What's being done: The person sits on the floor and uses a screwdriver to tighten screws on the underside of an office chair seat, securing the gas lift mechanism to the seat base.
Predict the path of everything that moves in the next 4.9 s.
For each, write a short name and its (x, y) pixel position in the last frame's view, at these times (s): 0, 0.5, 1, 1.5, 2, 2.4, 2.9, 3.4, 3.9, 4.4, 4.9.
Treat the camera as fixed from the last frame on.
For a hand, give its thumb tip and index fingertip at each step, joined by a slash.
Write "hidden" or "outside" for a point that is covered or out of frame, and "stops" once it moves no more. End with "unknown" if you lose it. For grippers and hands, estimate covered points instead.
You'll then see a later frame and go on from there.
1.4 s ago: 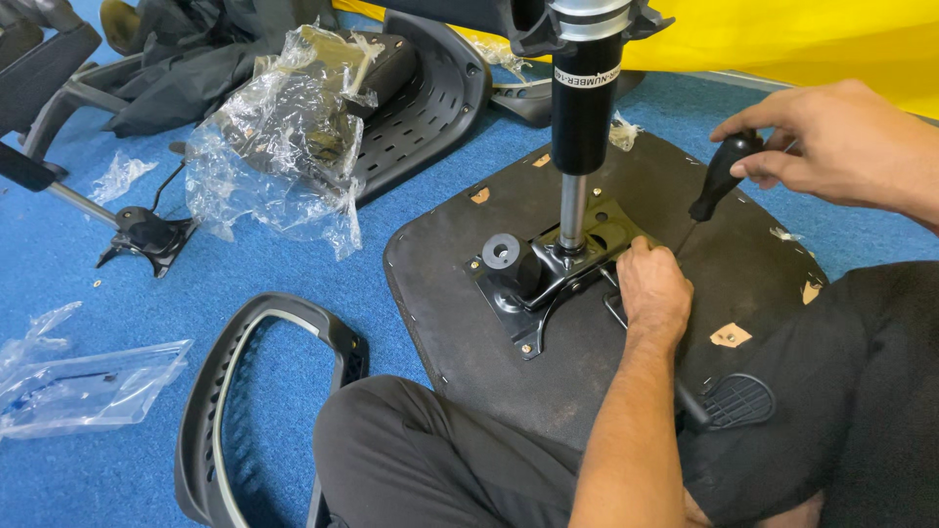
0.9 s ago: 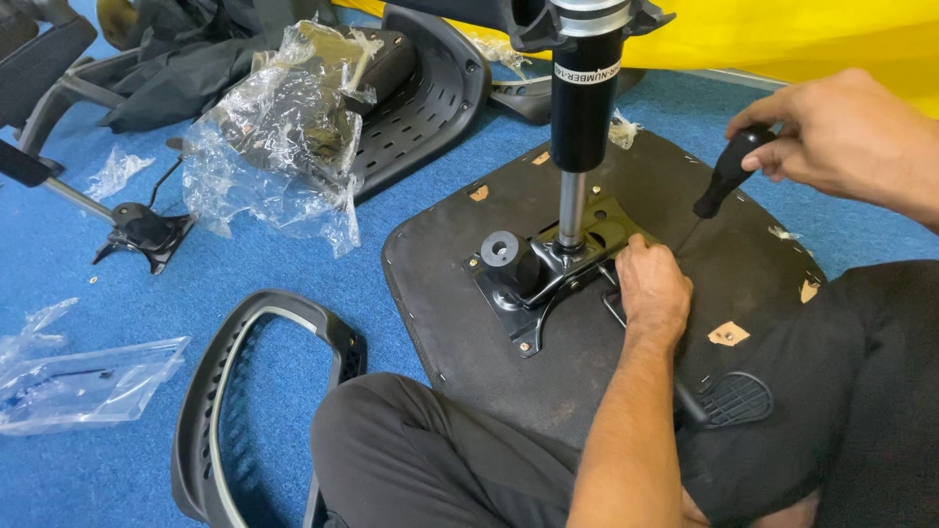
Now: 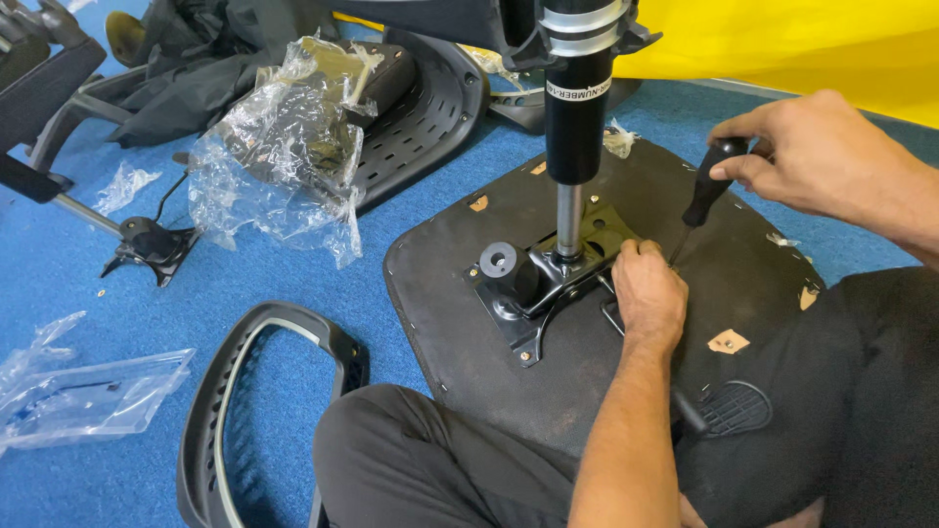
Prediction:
black-handled screwdriver: (706, 194) (716, 192) (718, 171) (705, 169) (694, 196) (695, 192) (708, 199) (708, 205) (719, 207) (725, 204) (709, 211)
left hand: (668, 270)/(657, 253) (679, 228)/(664, 203) (746, 183)/(712, 156) (728, 181)/(694, 160) (680, 269)/(660, 257) (674, 264)/(662, 262) (676, 265)/(667, 264) (678, 274)/(667, 267) (679, 271)/(669, 268) (679, 270)/(668, 266) (674, 264)/(667, 267)
right hand: (720, 174)/(723, 139) (743, 176)/(721, 137) (739, 175)/(719, 135) (719, 174)/(696, 136) (701, 180)/(685, 150) (711, 171)/(688, 143) (697, 150)/(703, 166) (725, 132)/(729, 176) (756, 135)/(745, 173) (761, 127)/(760, 175) (730, 142)/(731, 192)

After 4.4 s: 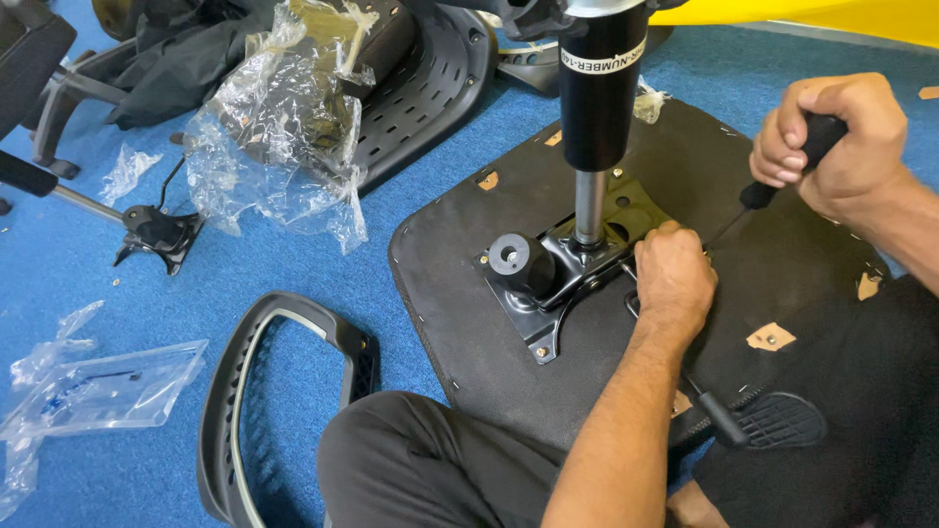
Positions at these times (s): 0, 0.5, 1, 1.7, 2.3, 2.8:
black-handled screwdriver: (766, 186) (746, 195) (743, 205) (741, 196) (748, 201) (754, 202)
right hand: (814, 92)/(810, 151) (774, 112)/(774, 173) (785, 124)/(770, 176) (767, 111)/(774, 162) (797, 117)/(783, 173) (796, 119)/(776, 174)

